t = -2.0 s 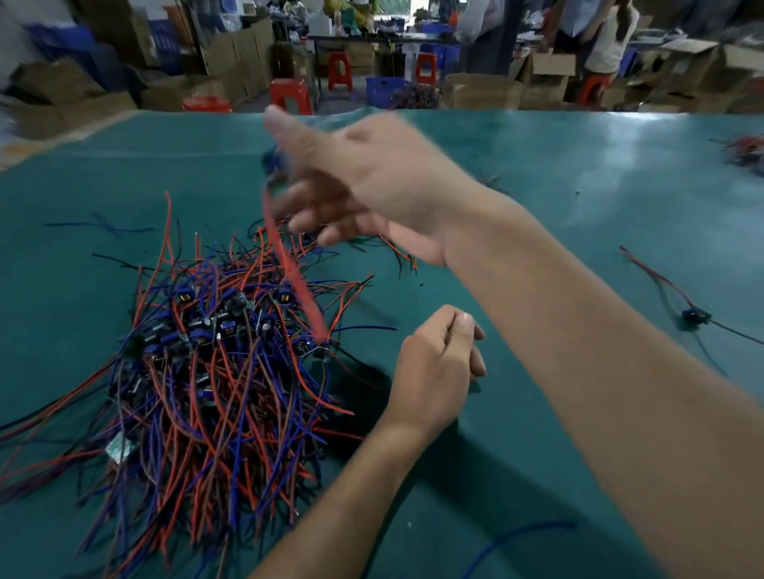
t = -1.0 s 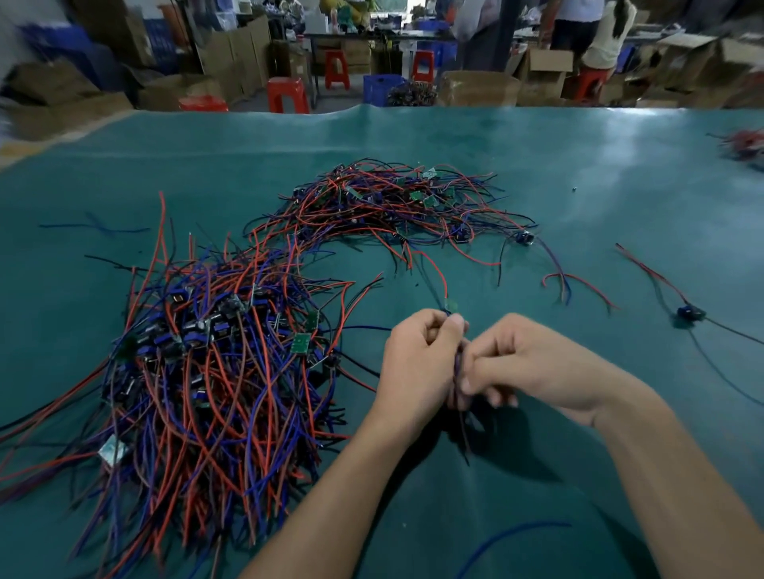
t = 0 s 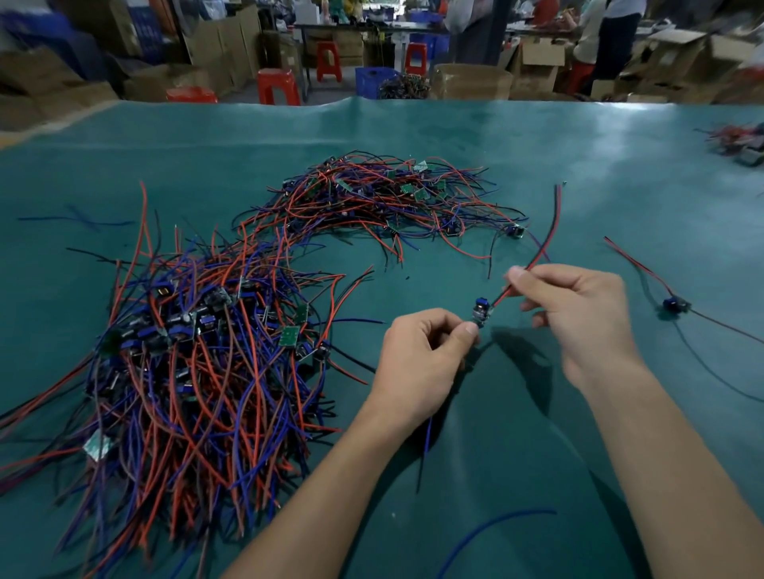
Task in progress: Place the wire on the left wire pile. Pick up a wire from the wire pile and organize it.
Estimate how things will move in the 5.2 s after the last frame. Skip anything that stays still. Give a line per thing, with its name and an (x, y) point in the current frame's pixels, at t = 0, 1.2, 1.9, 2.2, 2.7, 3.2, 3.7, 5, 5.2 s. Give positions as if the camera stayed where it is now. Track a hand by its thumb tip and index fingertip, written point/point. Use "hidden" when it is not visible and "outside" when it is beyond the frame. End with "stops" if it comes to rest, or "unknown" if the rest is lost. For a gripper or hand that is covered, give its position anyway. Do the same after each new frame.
wired circuit board: (481, 312) (148, 315) stops
wired circuit board: hidden hidden (443, 237) (407, 275) (444, 300) (441, 278) (472, 287) (467, 281) (567, 193)
left hand: (469, 325)/(472, 348) (456, 322)/(461, 316) (440, 311)/(440, 303) (427, 291)/(437, 309) (421, 325)/(438, 322) (452, 280)/(458, 308) (484, 294)/(486, 311) (472, 277)/(469, 302) (485, 283)/(485, 307)
right hand: (510, 270)/(509, 282) (427, 244)/(449, 229) (463, 255)/(480, 260) (437, 314)/(463, 334) (453, 294)/(459, 309) (461, 296)/(453, 286) (471, 274)/(467, 277) (467, 272)/(468, 271) (560, 182)/(563, 178)

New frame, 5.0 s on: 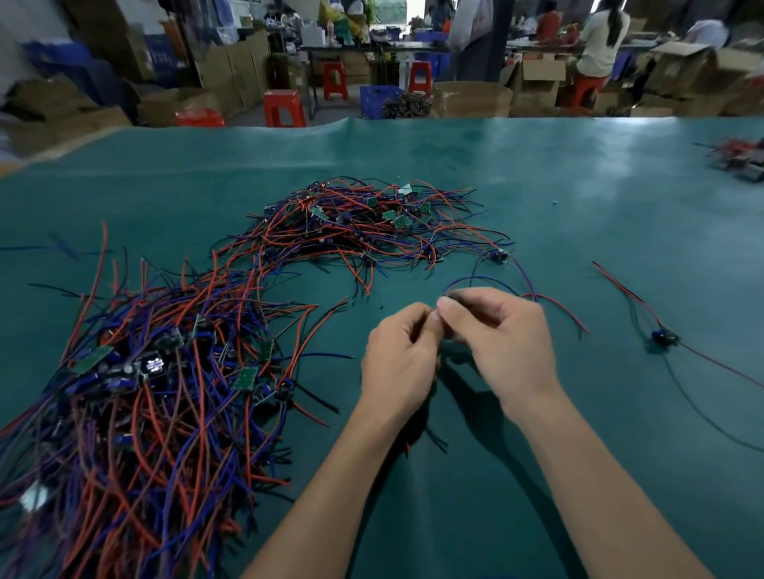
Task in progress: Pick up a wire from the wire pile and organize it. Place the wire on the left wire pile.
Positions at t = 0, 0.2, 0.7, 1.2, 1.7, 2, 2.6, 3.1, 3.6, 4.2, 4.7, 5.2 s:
wired circuit board: (439, 314) (531, 229) (85, 356) stops
wired circuit board: hidden hidden hidden (394, 222) (420, 330) (447, 337) (505, 279) (449, 311) (464, 319) (454, 290) (165, 260) (121, 333)
wired circuit board: hidden hidden hidden hidden (364, 278) (364, 278) (364, 278) (364, 278) (364, 278) (364, 278) (375, 270) (385, 264)
left hand: (442, 311)/(441, 336) (455, 318)/(457, 342) (439, 319)/(443, 323) (392, 301)/(407, 313) (409, 322)/(415, 314) (430, 334)/(445, 324) (431, 304)/(448, 324) (437, 319)/(447, 321) (450, 325)/(459, 334) (438, 313)/(447, 321) (427, 329)/(428, 344) (423, 319)/(437, 323)
right hand: (439, 305)/(439, 303) (524, 216)/(526, 213) (403, 254)/(414, 246) (433, 285)/(426, 296) (428, 368)/(430, 371) (440, 296)/(442, 306) (507, 279)/(498, 267) (452, 305)/(452, 286) (498, 271)/(504, 284) (445, 285)/(448, 296) (190, 185)/(239, 238) (384, 278)/(373, 272)

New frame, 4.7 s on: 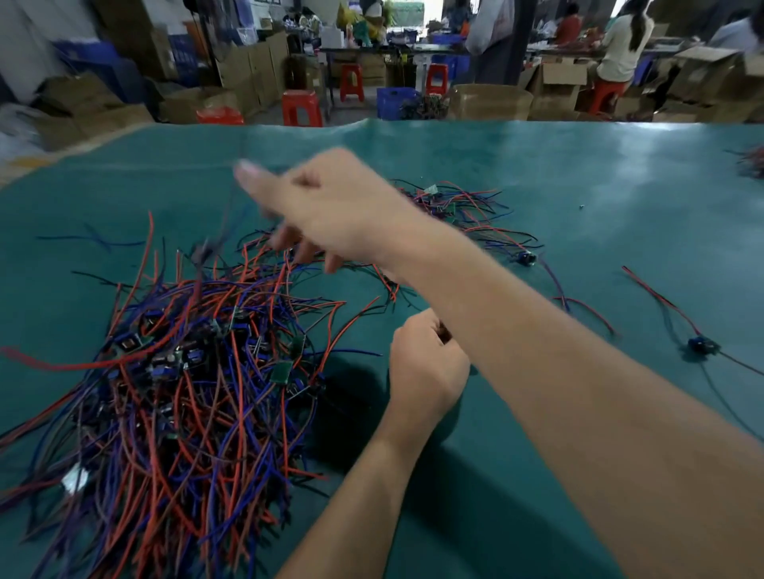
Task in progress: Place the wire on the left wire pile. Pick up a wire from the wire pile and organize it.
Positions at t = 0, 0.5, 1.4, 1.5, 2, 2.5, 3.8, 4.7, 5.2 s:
wired circuit board: (205, 252) (164, 322) stops
wired circuit board: (405, 269) (413, 263) (458, 310) (460, 312) (491, 324) (475, 312) (300, 337) stops
wired circuit board: (526, 258) (526, 258) (526, 258) (526, 258) (526, 258) (526, 258) (524, 254) (521, 296) (494, 323)
left hand: (458, 329)/(458, 344) (454, 319)/(467, 324) (447, 298)/(461, 317) (446, 302)/(461, 310) (486, 332)/(499, 334) (471, 322)/(486, 323) (479, 334)/(489, 325) (483, 304)/(494, 330) (501, 334)/(499, 347)
right hand: (239, 178)/(280, 232) (410, 278)/(400, 271) (455, 337)/(470, 324) (458, 334)/(467, 341) (501, 290)/(507, 299) (509, 280)/(508, 298) (522, 261)/(518, 253) (524, 289)/(518, 284) (529, 278)/(533, 281)

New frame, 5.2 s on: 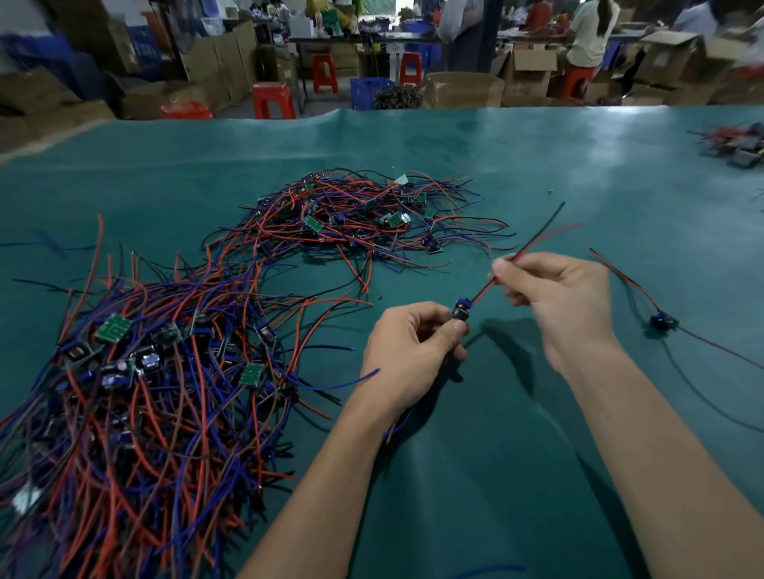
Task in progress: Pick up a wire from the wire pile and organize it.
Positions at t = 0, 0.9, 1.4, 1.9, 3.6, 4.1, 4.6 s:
wired circuit board: (462, 310) (556, 185) (261, 332) (261, 332) (261, 332) (261, 332) hidden
wired circuit board: hidden hidden hidden (419, 266) (451, 288) (571, 180) (262, 335)
left hand: (468, 321)/(467, 334) (468, 323)/(472, 331) (450, 323)/(462, 321) (439, 308)/(444, 306) (448, 308)/(460, 320) (472, 327)/(477, 331) (462, 325)/(471, 316)
right hand: (494, 264)/(498, 267) (559, 167)/(557, 175) (410, 240)/(402, 230) (453, 272)/(457, 276) (514, 283)/(515, 289) (598, 159)/(593, 166) (432, 222)/(429, 203)

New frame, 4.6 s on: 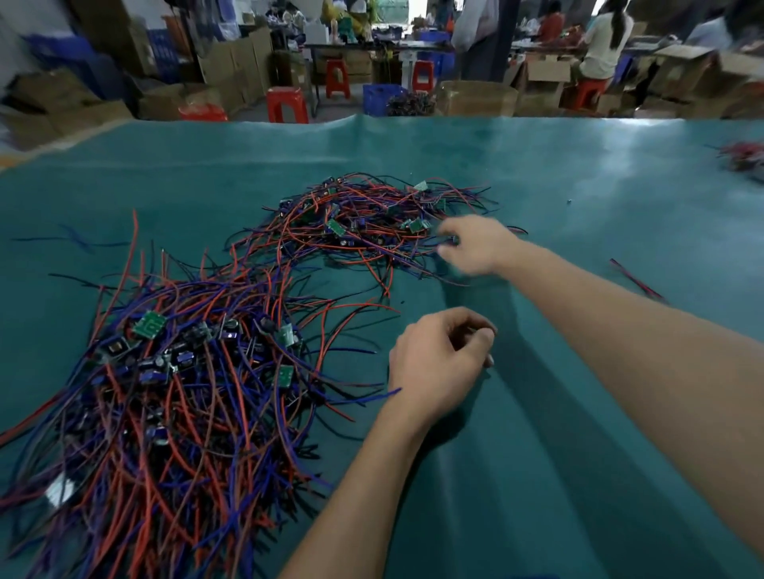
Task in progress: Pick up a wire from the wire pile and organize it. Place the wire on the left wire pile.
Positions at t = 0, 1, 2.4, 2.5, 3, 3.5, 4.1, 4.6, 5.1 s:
wired circuit board: (451, 240) (481, 315) (660, 320) (657, 325) stops
wired circuit board: hidden hidden hidden hidden (437, 253) (428, 286) (500, 315) (477, 296) (545, 125)
left hand: (487, 332)/(495, 324) (474, 326)/(480, 311) (476, 325)/(480, 336) (471, 323)/(477, 333) (439, 304)/(433, 298) (435, 300)/(449, 316) (495, 329)/(495, 336) (467, 312)/(474, 322) (483, 325)/(492, 326)
right hand: (456, 229)/(451, 210) (525, 293)/(512, 289) (631, 235)/(657, 279) (568, 225)/(586, 246) (470, 261)/(480, 268) (486, 407)/(492, 412) (505, 298)/(515, 300) (545, 272)/(537, 299) (540, 78)/(531, 113)

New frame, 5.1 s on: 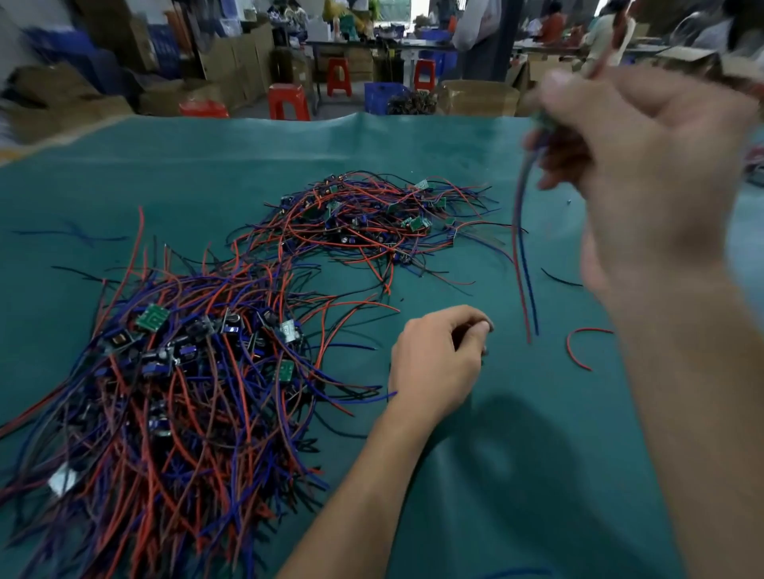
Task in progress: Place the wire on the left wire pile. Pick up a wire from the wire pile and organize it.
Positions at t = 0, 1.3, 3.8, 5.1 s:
wired circuit board: (547, 123) (204, 300) stops
wired circuit board: hidden hidden (403, 254) (505, 320)
left hand: (483, 322)/(491, 323) (458, 296)/(466, 311) (468, 322)/(480, 316) (497, 324)/(496, 339)
right hand: (543, 77)/(533, 112) (554, 265)/(533, 259) (384, 255)/(389, 261) (496, 290)/(493, 309)

